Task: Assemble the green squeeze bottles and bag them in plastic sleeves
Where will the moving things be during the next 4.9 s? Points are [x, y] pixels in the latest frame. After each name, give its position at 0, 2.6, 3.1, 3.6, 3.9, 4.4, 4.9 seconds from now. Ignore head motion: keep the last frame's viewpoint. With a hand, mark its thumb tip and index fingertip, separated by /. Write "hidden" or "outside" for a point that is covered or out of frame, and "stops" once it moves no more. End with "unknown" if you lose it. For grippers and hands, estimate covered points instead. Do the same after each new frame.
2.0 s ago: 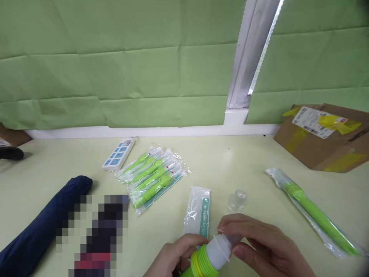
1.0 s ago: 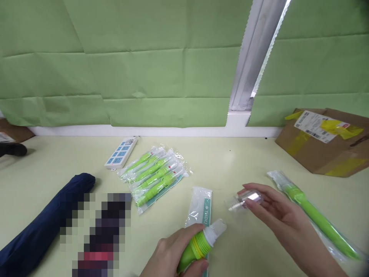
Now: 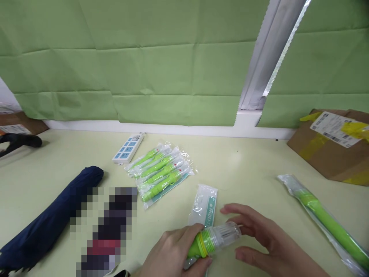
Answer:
green squeeze bottle: [197, 245] [206, 266] [208, 248] [212, 260] [210, 255] [212, 261] [221, 272]
clear plastic cap: [225, 235] hidden [236, 247] [236, 257] [235, 251] [235, 255] [242, 265]
white nozzle with red dot: [220, 236] hidden [237, 247] hidden hidden hidden hidden
left hand: [204, 266]/[207, 233] outside/[214, 273] [210, 267]/[206, 237] [210, 274]/[198, 261] [211, 268]/[198, 270] [212, 272]/[201, 273] outside

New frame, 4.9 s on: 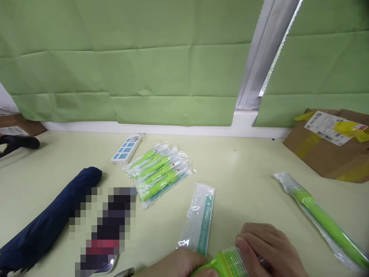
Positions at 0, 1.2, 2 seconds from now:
green squeeze bottle: [217, 267] [268, 232] [232, 236]
clear plastic cap: [237, 260] [248, 186] [218, 211]
white nozzle with red dot: hidden [249, 189] [221, 214]
clear plastic sleeve with teal stripe: [198, 220] [200, 229] [204, 214]
left hand: [219, 273]/outside outside/[204, 253] [191, 262]/[194, 218]
right hand: [238, 239]/[250, 263] [254, 191]/[235, 192] [218, 245]/[217, 230]

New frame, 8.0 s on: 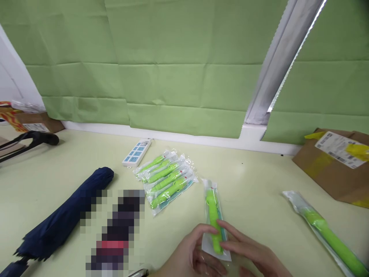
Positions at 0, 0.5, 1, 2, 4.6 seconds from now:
green squeeze bottle: [214, 223] [215, 221] [214, 223] [214, 225] [310, 236]
clear plastic cap: [209, 189] [211, 189] [210, 190] [210, 190] [286, 205]
clear plastic sleeve with teal stripe: [214, 220] [214, 219] [214, 221] [213, 222] [307, 233]
left hand: outside/[219, 235] [224, 255]/[220, 249] [219, 239]/[212, 239] [221, 237]/[220, 238] [206, 240]/[210, 240]

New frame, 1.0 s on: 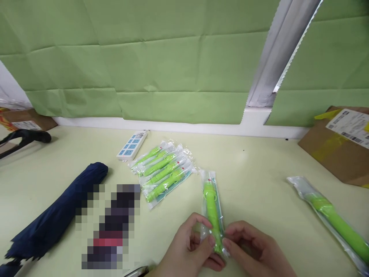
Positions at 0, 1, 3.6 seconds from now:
green squeeze bottle: [213, 215] [213, 218] [323, 229]
clear plastic cap: [208, 181] [208, 181] [295, 196]
clear plastic sleeve with teal stripe: [212, 213] [212, 214] [318, 226]
left hand: [218, 233]/[211, 231] [219, 231]/[219, 230] [204, 233]/[209, 232]

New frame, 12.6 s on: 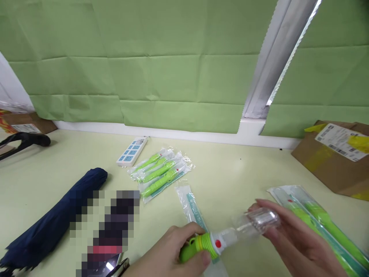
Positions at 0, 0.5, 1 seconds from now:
green squeeze bottle: [194, 247] [193, 242] [193, 239]
clear plastic cap: [257, 224] [245, 215] [249, 210]
white nozzle with red dot: [224, 240] [216, 233] hidden
left hand: [207, 257]/[208, 244] [205, 250]/[203, 230] [205, 249]/[207, 234]
right hand: [261, 227]/[256, 205] [247, 218]/[245, 199] unknown

